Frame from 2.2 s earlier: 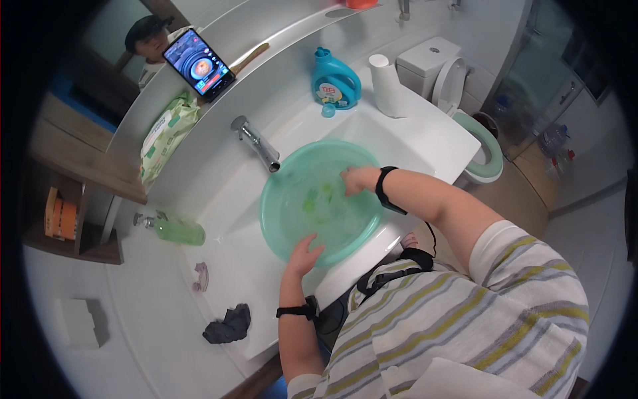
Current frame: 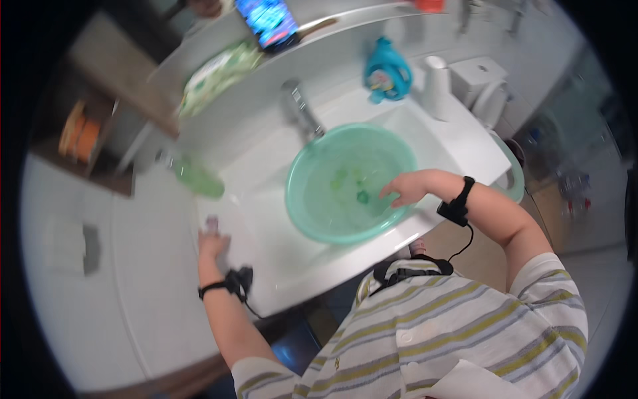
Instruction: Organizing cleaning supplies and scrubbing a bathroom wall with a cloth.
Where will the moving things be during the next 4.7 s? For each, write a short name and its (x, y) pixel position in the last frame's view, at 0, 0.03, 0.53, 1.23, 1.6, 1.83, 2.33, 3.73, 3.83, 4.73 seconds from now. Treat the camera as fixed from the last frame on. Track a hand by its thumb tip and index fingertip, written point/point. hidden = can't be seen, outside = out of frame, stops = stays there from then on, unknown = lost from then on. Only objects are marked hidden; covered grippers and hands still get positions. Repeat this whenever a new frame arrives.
purple and white cleaning cloth: (212, 225) (219, 221) (262, 198) (403, 11) (389, 11) (337, 26) (402, 14) (354, 184) (354, 190) (325, 191)
left hand: (235, 230)/(222, 214) (234, 234)/(222, 215) (263, 216)/(261, 205) (334, 233)/(327, 217) (336, 247)/(327, 232) (336, 249)/(328, 236) (337, 247)/(330, 233) (341, 179)/(347, 180) (344, 178)/(347, 181) (320, 181)/(331, 171)
right hand: (401, 203)/(389, 192) (402, 205)/(389, 194) (384, 190)/(374, 173) (405, 11)/(398, 5) (394, 14)/(396, 16) (344, 34)/(352, 39) (405, 17)/(407, 18) (344, 180)/(341, 177) (352, 189)/(349, 182) (327, 199)/(320, 188)

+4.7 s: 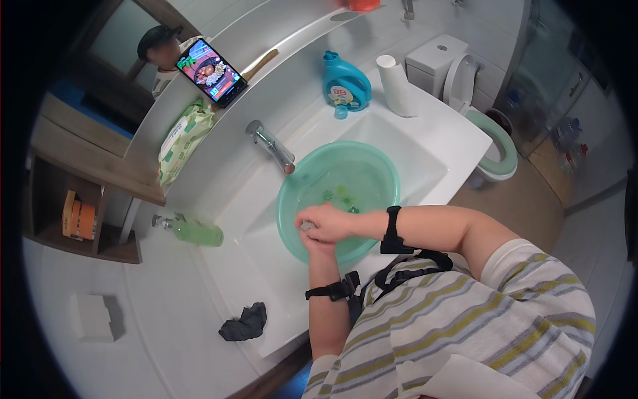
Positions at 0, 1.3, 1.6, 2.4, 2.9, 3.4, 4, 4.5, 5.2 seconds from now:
purple and white cleaning cloth: (307, 226) (316, 232) (326, 220) (316, 234) (322, 226) (326, 230) (332, 243) stops
left hand: (301, 217)/(310, 203) (300, 219)/(310, 202) (315, 216)/(325, 206) (308, 221)/(319, 207) (302, 221)/(318, 205) (310, 215)/(311, 205) (322, 234)/(319, 230) stops
right hand: (308, 235)/(300, 226) (309, 236)/(303, 230) (325, 213)/(322, 211) (306, 234)/(305, 231) (314, 228)/(315, 222) (312, 223)/(307, 204) (365, 196)/(352, 185) (295, 107)/(274, 100) (244, 65)/(223, 45)

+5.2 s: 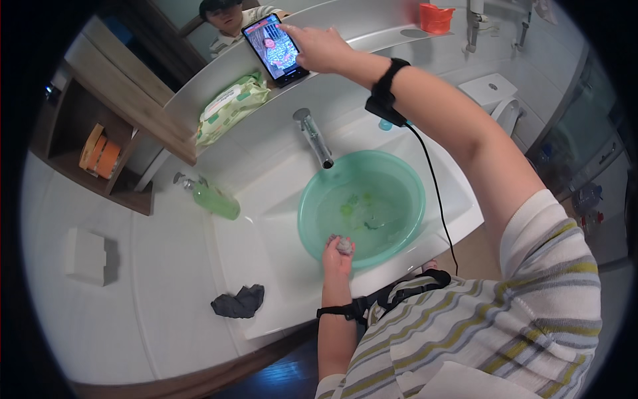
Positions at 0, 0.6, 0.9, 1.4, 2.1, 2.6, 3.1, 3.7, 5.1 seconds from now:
purple and white cleaning cloth: (344, 245) (366, 227) (359, 228) (345, 231) (353, 223) (359, 217) (355, 202) hidden hidden
left hand: (337, 237)/(334, 234) (349, 220)/(362, 222) (347, 226)/(349, 233) (339, 215)/(351, 207) (343, 210)/(354, 199) (342, 202)/(360, 190) (318, 214)/(337, 209) (327, 216)/(345, 214) (336, 222)/(348, 218)
right hand: (304, 52)/(287, 27) (371, 233)/(362, 226) (393, 229)/(389, 225) (342, 233)/(342, 228) (342, 201)/(346, 187) (346, 200)/(348, 185) (351, 202)/(345, 197) (358, 190)/(361, 200) (353, 206)/(366, 212)

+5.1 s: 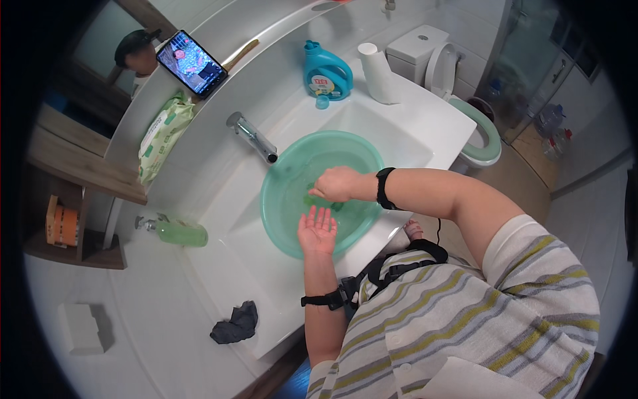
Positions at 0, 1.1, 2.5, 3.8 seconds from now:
purple and white cleaning cloth: hidden (364, 174) (567, 156) hidden
left hand: (302, 214)/(313, 207) (351, 174)/(351, 169) (568, 162)/(565, 162) (599, 174)/(606, 179)
right hand: (313, 193)/(328, 194) (364, 179)/(361, 166) (560, 174)/(546, 172) unknown

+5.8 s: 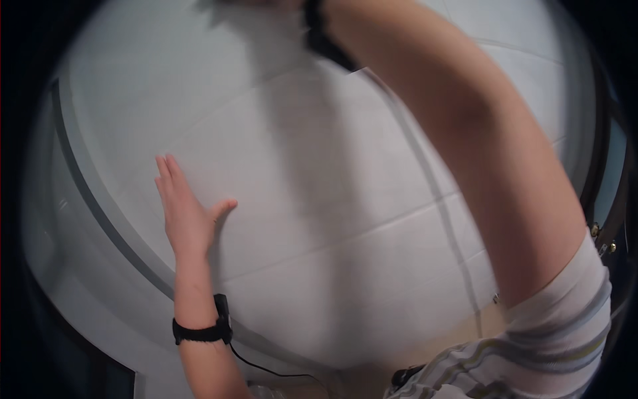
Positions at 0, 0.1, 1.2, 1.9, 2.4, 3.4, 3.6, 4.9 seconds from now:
purple and white cleaning cloth: hidden (171, 61) (251, 179) (330, 223) (268, 280) (422, 145) (257, 186) (415, 104)
left hand: (225, 205)/(170, 156) (230, 194)/(178, 148) (297, 289)/(263, 280) (303, 377)/(306, 382) (298, 372)/(304, 371) (311, 264)/(260, 234) (312, 265)/(259, 232) (354, 243)/(314, 208)
right hand: outside (184, 45)/(183, 15) (251, 185)/(233, 150) (342, 208)/(327, 185) (288, 277)/(264, 272) (403, 179)/(408, 153) (284, 197)/(249, 175) (423, 121)/(414, 105)

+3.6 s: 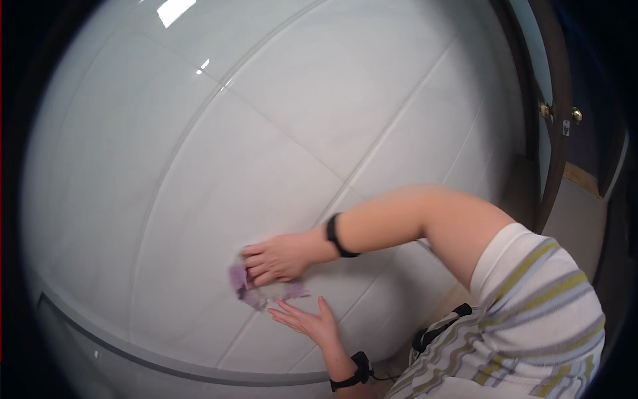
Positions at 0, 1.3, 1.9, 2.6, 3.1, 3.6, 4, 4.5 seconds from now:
purple and white cleaning cloth: (257, 285) (320, 169) outside (192, 228) outside (363, 205) (456, 78) (374, 206)
left hand: (319, 300)/(276, 302) (335, 280)/(297, 276) (316, 271)/(273, 265) (349, 266)/(302, 260) (350, 218)/(306, 196) (358, 218)/(319, 194) (362, 220)/(331, 194) (395, 232)/(371, 208)
right hand: (277, 280)/(249, 284) (332, 180)/(319, 173) (250, 24)/outside (264, 254)/(213, 236) (351, 15)/outside (401, 220)/(374, 211) (425, 82)/(437, 71) (388, 237)/(373, 217)

